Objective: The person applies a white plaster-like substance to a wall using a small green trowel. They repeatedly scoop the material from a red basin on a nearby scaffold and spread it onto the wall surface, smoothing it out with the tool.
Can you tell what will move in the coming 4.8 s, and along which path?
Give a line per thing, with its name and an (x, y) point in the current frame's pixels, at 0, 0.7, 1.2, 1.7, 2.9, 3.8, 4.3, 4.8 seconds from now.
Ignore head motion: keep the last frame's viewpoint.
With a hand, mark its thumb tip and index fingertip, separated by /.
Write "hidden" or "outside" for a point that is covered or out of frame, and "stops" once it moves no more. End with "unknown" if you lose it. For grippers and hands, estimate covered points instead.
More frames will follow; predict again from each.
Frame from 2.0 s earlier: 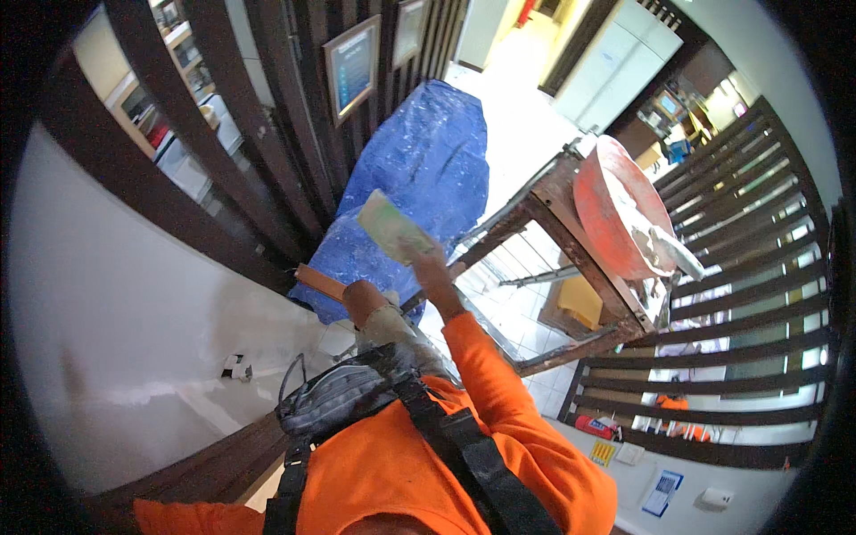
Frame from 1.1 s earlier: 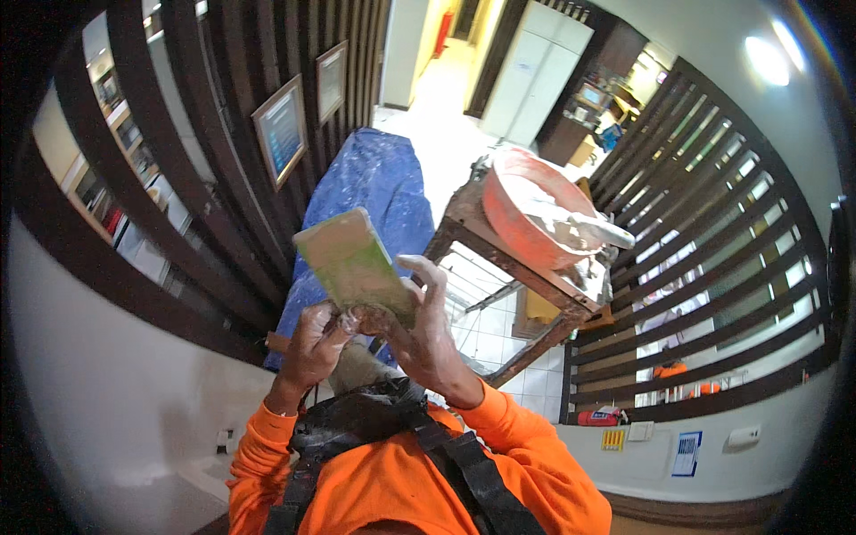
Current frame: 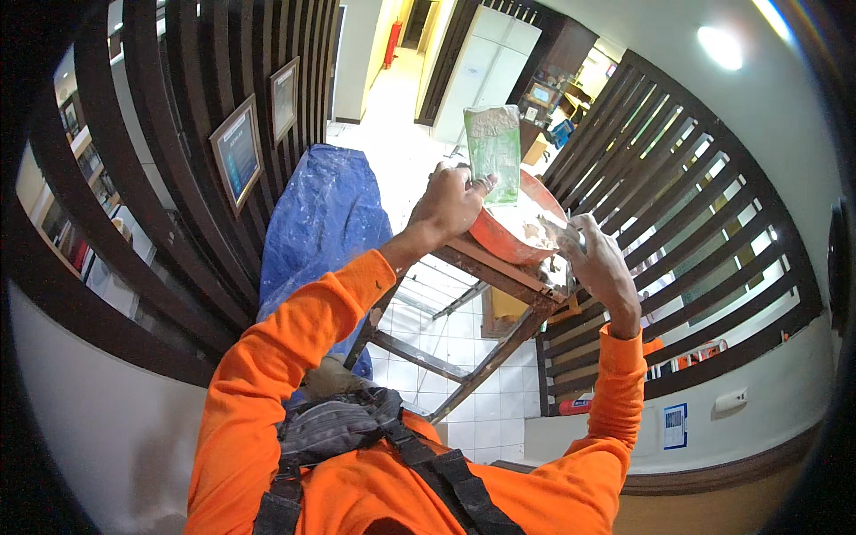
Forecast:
green plastic scraper: (494, 155) (539, 172) (573, 178) (525, 145) (437, 139) (183, 352) (154, 380) (153, 393)
plaster-covered metal putty knife: (562, 233) (607, 239) (589, 225) (588, 218) (587, 223) (272, 286) (247, 295) (224, 342)
left hand: (492, 181)/(475, 184) (524, 205)/(518, 182) (549, 208)/(535, 178) (516, 183)/(510, 173) (420, 145)/(429, 146) (176, 370)/(186, 333) (151, 404)/(144, 363) (164, 413)/(147, 403)
right hand: (571, 236)/(579, 230) (641, 228)/(635, 251) (617, 213)/(616, 238) (617, 212)/(601, 235) (608, 256)/(586, 257) (274, 302)/(262, 279) (269, 289)/(257, 282) (237, 336)/(230, 336)

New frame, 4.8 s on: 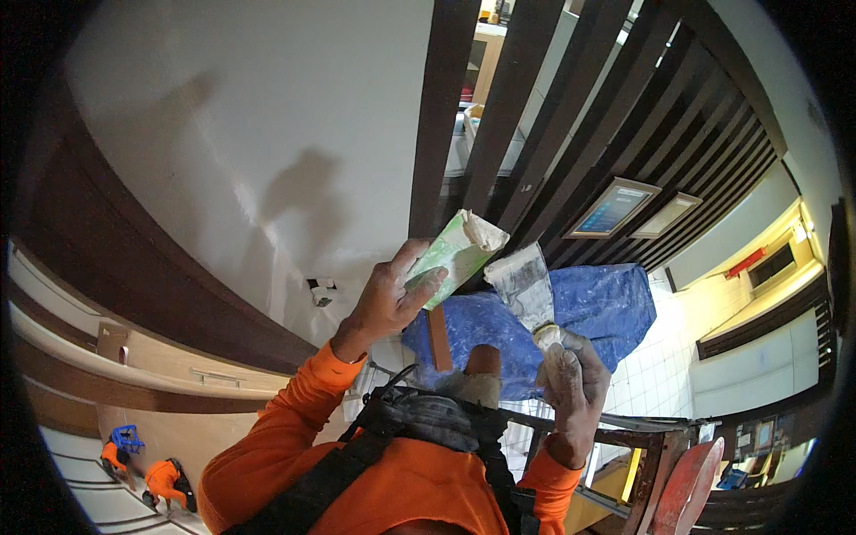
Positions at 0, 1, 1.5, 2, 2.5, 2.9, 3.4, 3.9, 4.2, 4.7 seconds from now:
green plastic scraper: (455, 257) (426, 281) (432, 311) (448, 336) (462, 353) (488, 355) (545, 344) (560, 338) (536, 299) (370, 242)
plaster-covered metal putty knife: (543, 329) (504, 311) (523, 303) (546, 351) (582, 356) (570, 399) outside (683, 526) hidden hidden
left hand: (441, 275)/(437, 249) (405, 300)/(409, 278) (413, 318)/(423, 287) (433, 341)/(453, 313) (444, 358)/(469, 338) (463, 356)/(489, 330) (529, 336)/(549, 312) (537, 336)/(549, 310) (528, 318)/(537, 302) (365, 269)/(335, 243)
right hand: (568, 350)/(553, 335) (537, 322)/(518, 319) (532, 330)/(533, 304) (549, 372)/(555, 347) (603, 375)/(577, 359) (598, 417)/(575, 410) outside (692, 520)/(712, 513) (585, 388)/(608, 347) (384, 264)/(376, 242)

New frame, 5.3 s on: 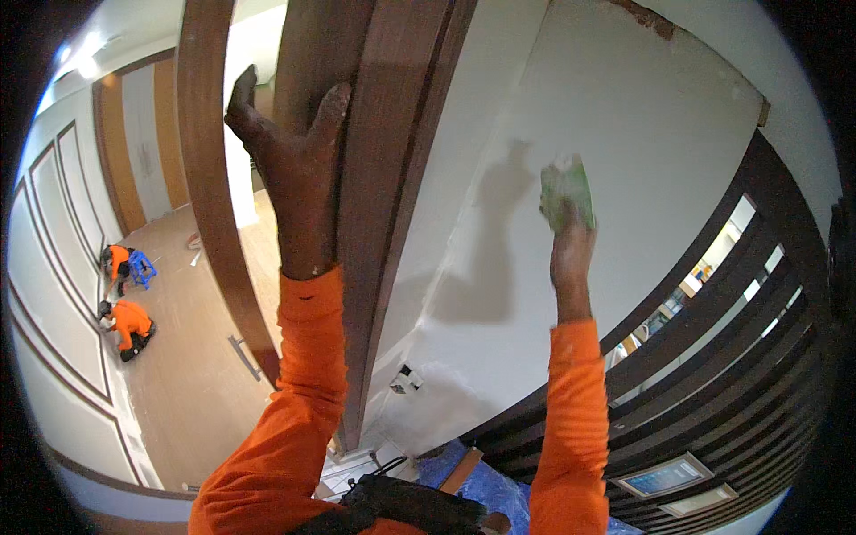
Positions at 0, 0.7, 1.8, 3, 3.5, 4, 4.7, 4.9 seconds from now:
green plastic scraper: (567, 195) (513, 75) (553, 79) (546, 44) (556, 39) (583, 44) (547, 109) (585, 69)
left hand: (354, 98)/(254, 75) (369, 111)/(346, 85) (448, 130)/(442, 113) (402, 127)/(390, 106) (376, 133)/(374, 113) (365, 141)/(360, 107) (347, 135)/(357, 105) (348, 156)/(368, 131)
right hand: (568, 198)/(561, 187) (508, 74)/(510, 70) (559, 92)/(553, 72) (542, 47)/(534, 19) (561, 51)/(559, 32) (582, 45)/(585, 30) (560, 113)/(559, 103) (580, 72)/(583, 59)

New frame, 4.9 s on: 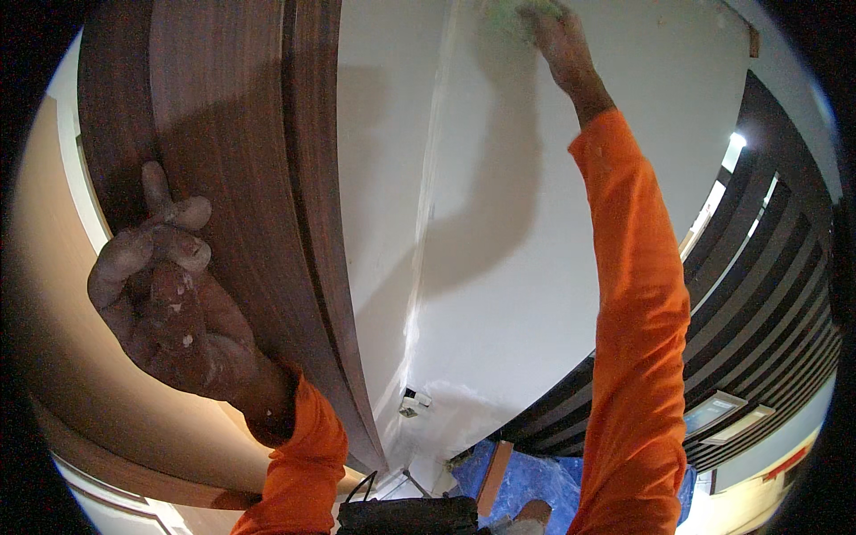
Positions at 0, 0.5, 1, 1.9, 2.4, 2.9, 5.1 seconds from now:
green plastic scraper: (524, 16) outside outside (484, 6) outside hidden outside
left hand: (170, 352)/(180, 279) (196, 304)/(159, 248) (189, 295)/(183, 238) (162, 332)/(145, 252) (179, 334)/(148, 244) (186, 307)/(177, 266) (198, 303)/(165, 268)
right hand: (519, 21)/(518, 5) outside outside (499, 24)/(496, 3) outside outside outside

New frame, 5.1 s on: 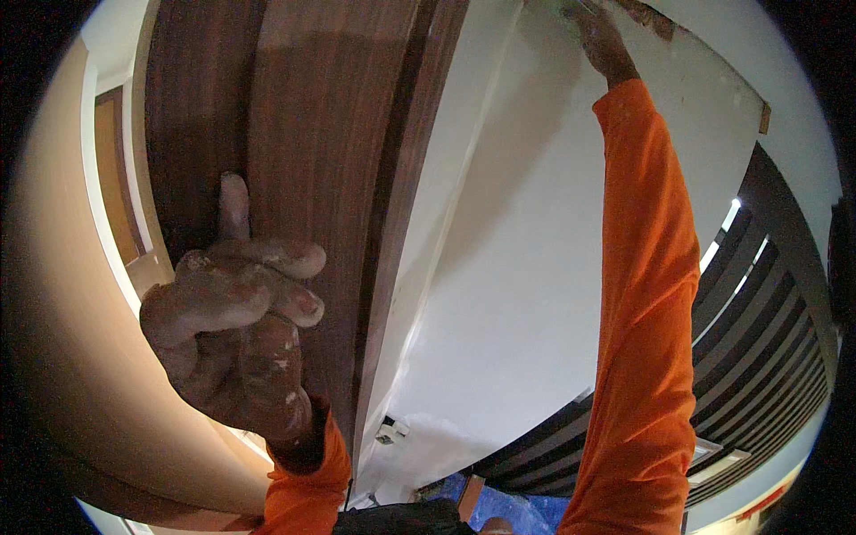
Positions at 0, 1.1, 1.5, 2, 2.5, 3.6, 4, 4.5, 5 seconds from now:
green plastic scraper: (572, 9) (551, 72) (478, 210) (521, 220) (465, 132) (501, 202) (499, 115) (501, 143) (503, 168)
left hand: (287, 331)/(244, 287) (233, 371)/(200, 226) (148, 314)/(142, 212) (182, 286)/(175, 211) (194, 311)/(163, 224) (128, 315)/(124, 233) (162, 328)/(163, 234) (168, 339)/(156, 253) (157, 331)/(130, 229)
right hand: (585, 13)/outside (560, 64)/(543, 50) (485, 226)/(481, 208) (529, 229)/(529, 211) (460, 142)/(464, 144) (501, 220)/(502, 206) (488, 131)/(504, 102) (525, 110)/(527, 84) (509, 178)/(506, 154)

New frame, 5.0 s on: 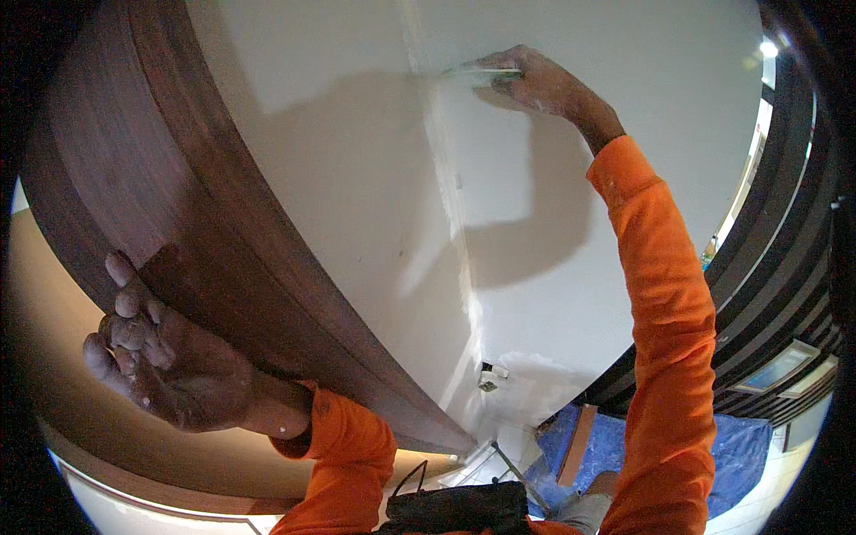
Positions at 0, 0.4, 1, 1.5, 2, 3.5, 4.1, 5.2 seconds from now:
green plastic scraper: (481, 75) (484, 81) (489, 91) (492, 99) (630, 385) hidden hidden hidden
left hand: (130, 379)/(96, 328) (133, 375)/(110, 322) (138, 369)/(129, 327) (133, 365)/(129, 312) (145, 342)/(129, 290) unknown
right hand: (491, 82)/(480, 58) outside outside (493, 121)/(489, 97) (648, 408)/(638, 383) unknown

